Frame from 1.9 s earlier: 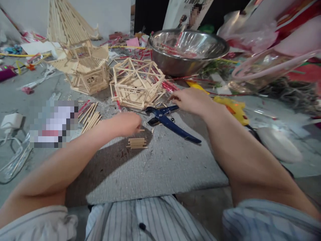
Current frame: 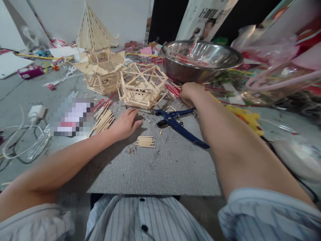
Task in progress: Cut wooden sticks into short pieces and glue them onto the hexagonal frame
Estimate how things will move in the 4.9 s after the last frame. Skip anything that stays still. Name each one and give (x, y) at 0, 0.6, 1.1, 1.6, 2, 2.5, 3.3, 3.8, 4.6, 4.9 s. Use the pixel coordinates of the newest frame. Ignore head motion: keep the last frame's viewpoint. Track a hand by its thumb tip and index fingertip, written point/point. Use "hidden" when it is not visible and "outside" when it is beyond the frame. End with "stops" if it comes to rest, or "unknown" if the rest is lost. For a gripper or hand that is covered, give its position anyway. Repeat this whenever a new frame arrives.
red and clear chopstick wrapper: hidden (176, 86) (186, 82) (152, 113) (132, 98) (133, 98) (161, 129) (144, 118) (115, 132) (115, 132)
long wooden chopstick: hidden hidden hidden hidden hidden hidden (183, 121) (183, 111) (175, 115) (178, 108)
long wooden chopstick: hidden hidden hidden hidden hidden hidden (187, 129) (184, 117) (178, 123) (182, 122)
left hand: (140, 121)/(138, 111) (125, 111)/(125, 105) (133, 113)/(136, 109) unknown
right hand: (178, 95)/(182, 89) (182, 88)/(183, 85) (190, 84)/(198, 81) (152, 111)/(154, 118) (151, 125)/(148, 123) (158, 123)/(154, 124) (180, 116)/(166, 114) (229, 98)/(188, 102) (205, 94)/(178, 105) (186, 98)/(170, 110)

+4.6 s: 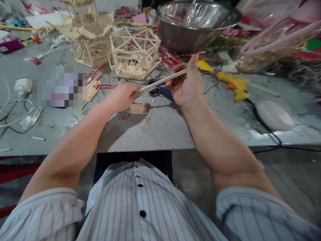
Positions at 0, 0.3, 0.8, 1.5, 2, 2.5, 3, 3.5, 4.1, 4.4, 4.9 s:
long wooden chopstick: (165, 80) (167, 71) (153, 71) (159, 77) (155, 52) (165, 70) (166, 61) (152, 53) (143, 52) (145, 52) (136, 53)
long wooden chopstick: (165, 81) (168, 78) (185, 70) (151, 75) stops
short wooden stick piece: hidden hidden hidden hidden (137, 106) (145, 96) (145, 96) (142, 94) (140, 93) (140, 93) (139, 105)
left hand: (142, 95)/(137, 100) (137, 88)/(135, 95) (130, 85)/(132, 85) (131, 87)/(130, 91) (135, 88)/(135, 90) (139, 93)/(138, 95) (149, 99)/(147, 104) (142, 99)/(139, 103) (139, 100)/(137, 103) (139, 101)/(135, 104) (137, 99)/(135, 102)
right hand: (193, 51)/(168, 70) (174, 58)/(160, 76) (173, 76)/(169, 69) (154, 90)/(150, 91) (140, 105)/(139, 107) (145, 97)/(142, 98) (145, 89)/(146, 86) (140, 94)/(140, 94) (141, 95)/(139, 95) (140, 95)/(138, 96) (144, 104)/(141, 103)

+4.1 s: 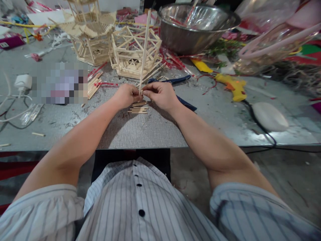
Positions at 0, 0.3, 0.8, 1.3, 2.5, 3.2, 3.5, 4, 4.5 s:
long wooden chopstick: (144, 51) (146, 51) (138, 52) (142, 50) (148, 51) (146, 46) (129, 44) (159, 50) (168, 61)
short wooden stick piece: (140, 92) (140, 92) (139, 103) (141, 100) (140, 91) (140, 90) (135, 84) (140, 96) (141, 95)
left hand: (140, 99)/(137, 102) (140, 99)/(135, 102) (137, 98)/(136, 101) (138, 98)/(134, 101) (141, 98)/(135, 102) (139, 96)/(137, 99) (138, 87)/(136, 92) (143, 101)/(141, 105) (143, 98)/(142, 102)
right hand: (141, 94)/(140, 94) (140, 94)/(138, 94) (144, 103)/(141, 102) (146, 100)/(144, 101) (141, 95)/(138, 85) (141, 91)/(141, 89) (140, 102)/(141, 100) (139, 94)/(139, 93) (139, 90)/(143, 92)

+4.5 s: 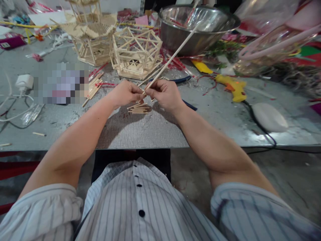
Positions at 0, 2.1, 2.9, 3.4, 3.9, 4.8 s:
blue cutting pliers: (180, 84) (180, 84) (180, 84) (180, 84) (165, 90) (198, 31)
long wooden chopstick: (169, 62) (145, 55) (155, 60) (172, 56) (156, 50) (144, 34)
short wooden stick piece: (141, 95) (141, 92) (143, 93) (145, 90) (135, 85) hidden
right hand: (140, 90)/(144, 92) (140, 94)/(139, 94) (141, 96)/(141, 98) (141, 87)/(146, 91) (158, 90)/(167, 89) (191, 53)/(200, 64)

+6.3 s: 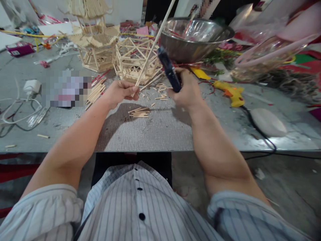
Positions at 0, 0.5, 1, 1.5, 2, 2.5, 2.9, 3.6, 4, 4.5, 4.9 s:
blue cutting pliers: (170, 70) (157, 85) (153, 89) (153, 90) (151, 89) (149, 89) (149, 89) (153, 88) (154, 88) (157, 85) (161, 91)
long wooden chopstick: (154, 44) (160, 51) (170, 53) (172, 54) (168, 49) (166, 48) (167, 46) (177, 53) (175, 52) (167, 49) (164, 49)
left hand: (139, 88)/(139, 93) (140, 92)/(139, 95) (141, 95)/(139, 99) (142, 97)/(137, 101) (140, 94)/(140, 97) (140, 92)/(137, 97) (140, 92)/(138, 96) (147, 94)/(141, 99) (145, 92)/(140, 99) (144, 89)/(140, 95) (139, 89)/(138, 93)
right hand: (167, 90)/(167, 73) (162, 99)/(156, 81) (160, 102)/(152, 85) (160, 102)/(153, 87) (158, 103)/(152, 93) (157, 102)/(155, 97) (156, 101)/(155, 97) (160, 103)/(149, 82) (161, 104)/(148, 83) (164, 100)/(153, 79) (158, 101)/(164, 85)

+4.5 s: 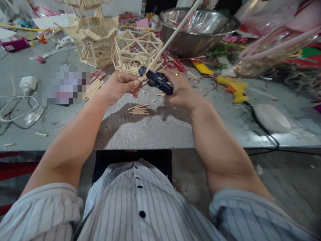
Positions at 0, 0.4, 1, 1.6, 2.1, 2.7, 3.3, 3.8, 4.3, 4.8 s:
blue cutting pliers: (157, 80) (161, 87) stops
long wooden chopstick: (169, 42) (165, 42) (177, 65) (182, 65) (179, 73) (155, 82) (151, 90) (149, 84) (153, 83) (153, 84)
short wooden stick piece: hidden hidden (144, 94) (146, 95) (147, 97) (152, 84) (147, 80) (144, 78) (141, 75) (141, 76)
left hand: (144, 85)/(140, 91) (139, 86)/(137, 90) (148, 97)/(145, 100) (150, 98)/(144, 101) (152, 99)/(146, 103) (157, 85)/(151, 96) (151, 84)/(148, 90) (146, 80)/(145, 84) (144, 80)/(140, 88) unknown
right hand: (164, 97)/(153, 75) (159, 98)/(164, 81) (162, 78)/(156, 72) (156, 88)/(154, 77) (156, 88)/(156, 80) (157, 83)/(152, 90) (147, 91)/(140, 84) (143, 93)/(138, 77) (150, 84)/(144, 90) (149, 85)/(149, 93)

